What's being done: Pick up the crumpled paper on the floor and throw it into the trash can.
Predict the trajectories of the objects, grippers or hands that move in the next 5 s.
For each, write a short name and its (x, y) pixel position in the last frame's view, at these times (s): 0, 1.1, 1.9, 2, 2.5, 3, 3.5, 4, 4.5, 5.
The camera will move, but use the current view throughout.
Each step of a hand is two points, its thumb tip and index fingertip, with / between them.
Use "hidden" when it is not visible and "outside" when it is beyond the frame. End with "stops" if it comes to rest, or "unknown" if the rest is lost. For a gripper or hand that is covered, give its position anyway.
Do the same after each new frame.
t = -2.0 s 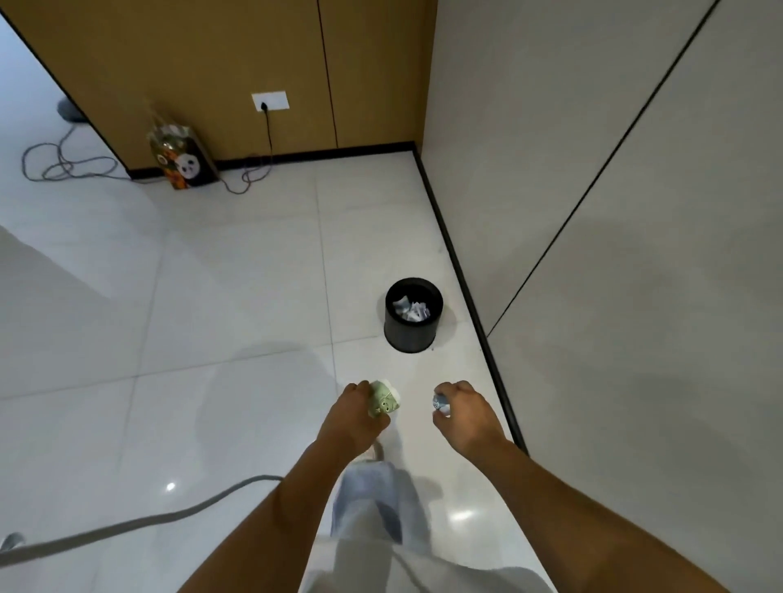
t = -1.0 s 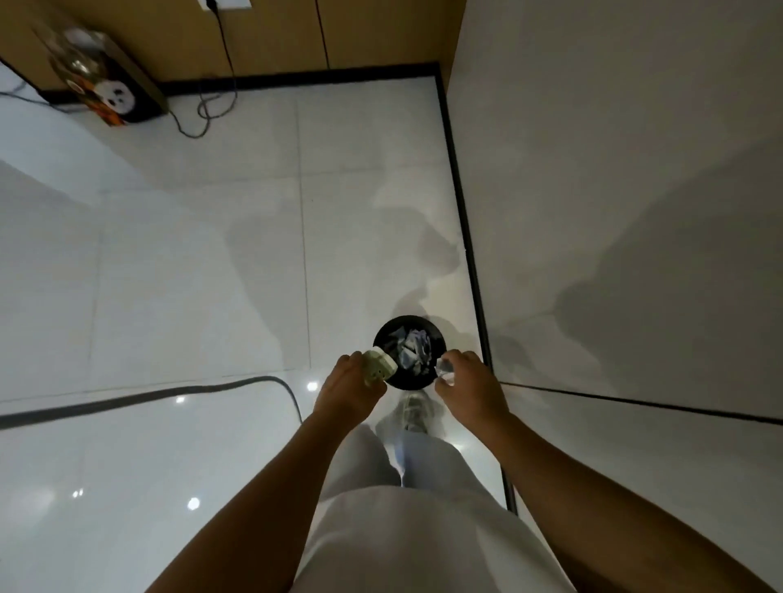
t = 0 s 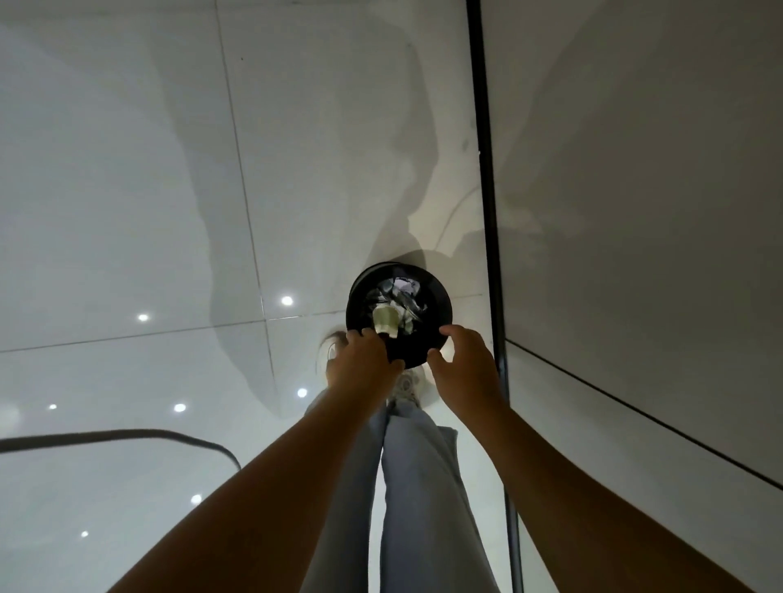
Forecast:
left hand: (400, 355)/(368, 330) outside outside outside outside outside outside outside outside outside
right hand: (433, 345)/(442, 322) outside outside outside outside outside outside outside outside outside

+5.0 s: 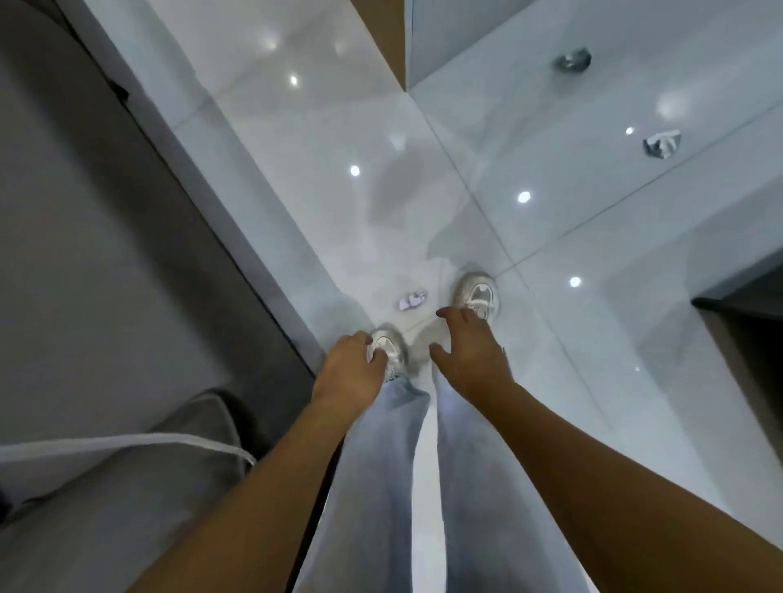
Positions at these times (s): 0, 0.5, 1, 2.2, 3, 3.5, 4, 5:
lilac crumpled paper: (412, 300) (407, 304) (405, 289) (615, 31) outside (670, 62) (654, 82) outside
white-teal crumpled paper: (662, 144) (662, 144) (662, 144) (662, 144) (662, 144) (660, 141) (646, 149) outside
left hand: (377, 347)/(370, 343) (387, 301)/(382, 297) (413, 282)/(400, 270) (639, 20)/(647, 10) outside (691, 57)/(690, 51) (676, 74)/(674, 68) outside
right hand: (433, 341)/(439, 309) (419, 308)/(407, 290) (415, 296)/(410, 286) (734, 57)/(752, 42) outside (669, 127)/(695, 116) (655, 136)/(671, 129) outside

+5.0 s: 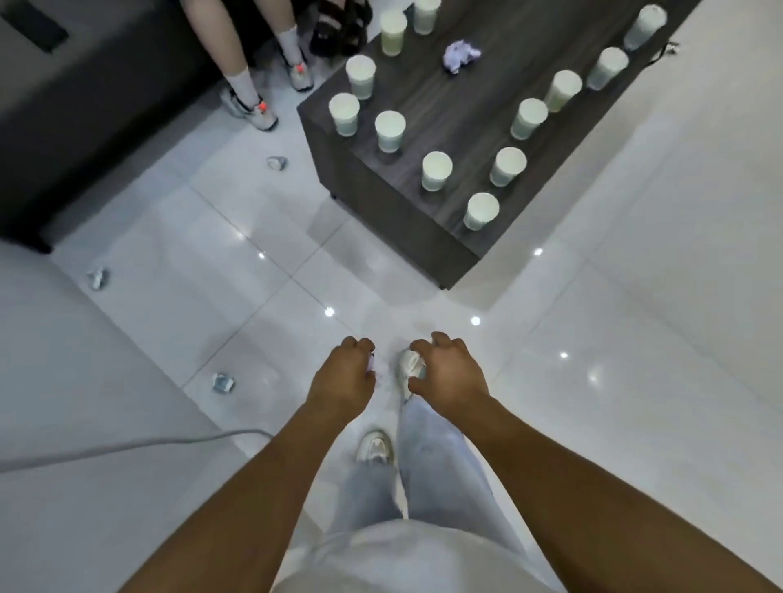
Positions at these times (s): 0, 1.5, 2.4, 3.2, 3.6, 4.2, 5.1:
lilac crumpled paper: (371, 361) outside outside outside outside outside outside
white-teal crumpled paper: (416, 366) outside outside outside outside outside hidden
left hand: (370, 366)/(370, 355) outside outside outside outside outside outside
right hand: (412, 376)/(411, 343) outside outside outside outside outside outside

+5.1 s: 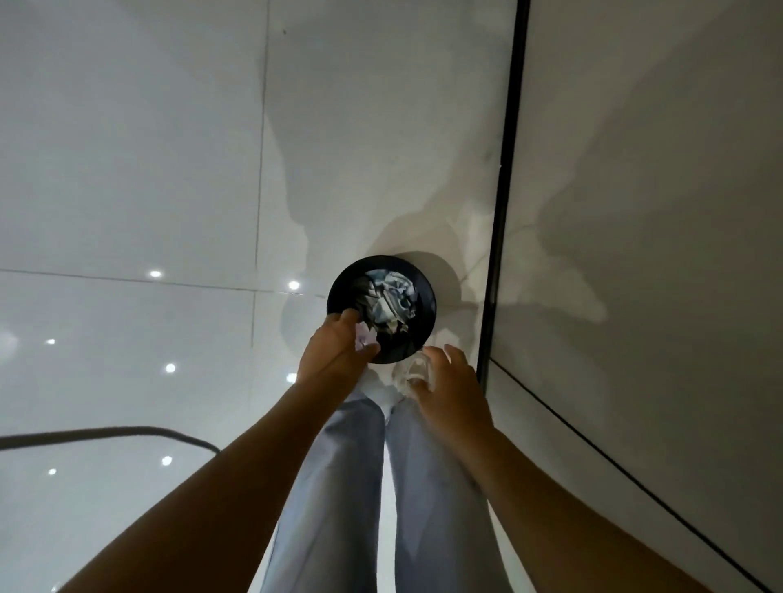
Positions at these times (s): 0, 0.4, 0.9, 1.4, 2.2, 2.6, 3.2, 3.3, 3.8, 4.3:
left hand: (379, 341)/(360, 311) (360, 356)/(352, 335) outside outside outside outside outside outside outside outside
right hand: (414, 373)/(422, 342) (397, 379)/(406, 334) outside/(182, 526) outside outside outside outside outside outside outside

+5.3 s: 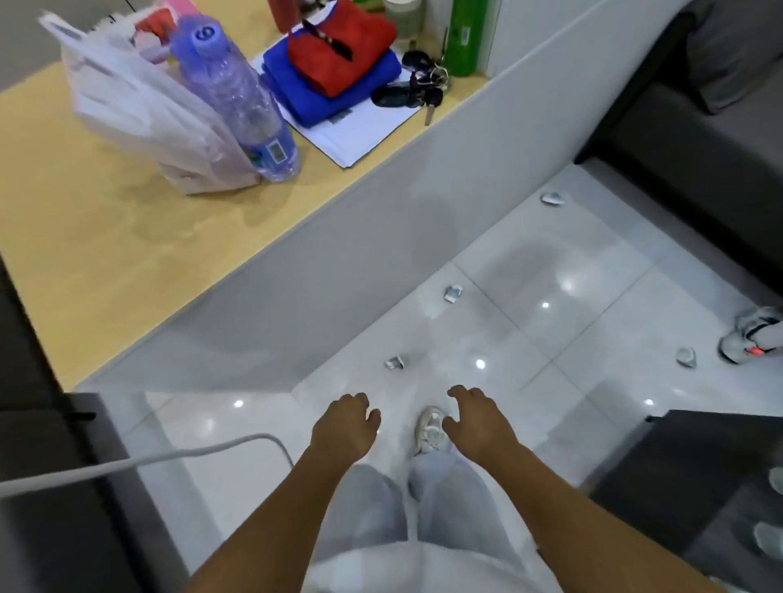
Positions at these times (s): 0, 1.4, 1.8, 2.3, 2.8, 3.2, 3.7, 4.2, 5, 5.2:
dark teal crumpled paper: (395, 363) (394, 362) (411, 351) (429, 298) (446, 293) (427, 303) (452, 289) (572, 274) (636, 543) outside
blue crumpled paper with white edges: (453, 293) (453, 293) (453, 293) (453, 293) (453, 293) (457, 288) (477, 306) (581, 295) outside outside
left hand: (376, 403)/(365, 402) (393, 366)/(392, 353) (410, 347)/(412, 350) (424, 297)/(425, 299) (443, 293)/(443, 293) (427, 303)/(427, 301) (449, 289)/(449, 289) (565, 265)/(568, 268) (642, 518)/(635, 525) outside
right hand: (446, 416)/(449, 391) (394, 367)/(398, 355) (409, 354)/(416, 336) (462, 315)/(469, 304) (471, 297)/(479, 286) (444, 295)/(457, 282) (474, 309)/(480, 298) (572, 294)/(597, 286) (555, 592)/outside outside

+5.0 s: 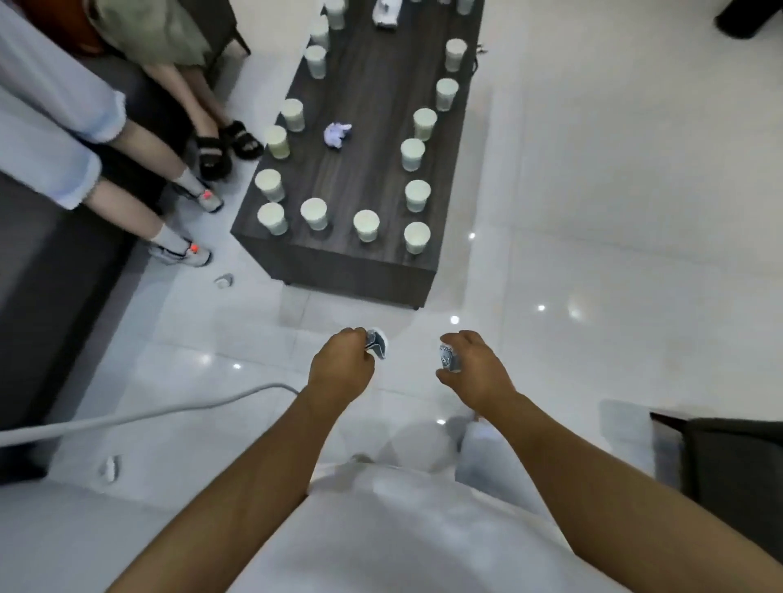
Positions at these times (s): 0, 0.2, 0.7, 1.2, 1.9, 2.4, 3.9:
dark teal crumpled paper: (376, 344) (484, 298) (704, 202) (773, 51) outside outside outside
blue crumpled paper with white edges: (449, 357) (542, 329) (748, 251) outside outside outside outside
left hand: (358, 350)/(365, 348) (468, 301)/(478, 304) (693, 196)/(688, 199) (761, 45)/(755, 52) outside outside outside
right hand: (440, 372)/(442, 340) (541, 339)/(542, 312) (756, 251)/(762, 230) outside outside outside outside

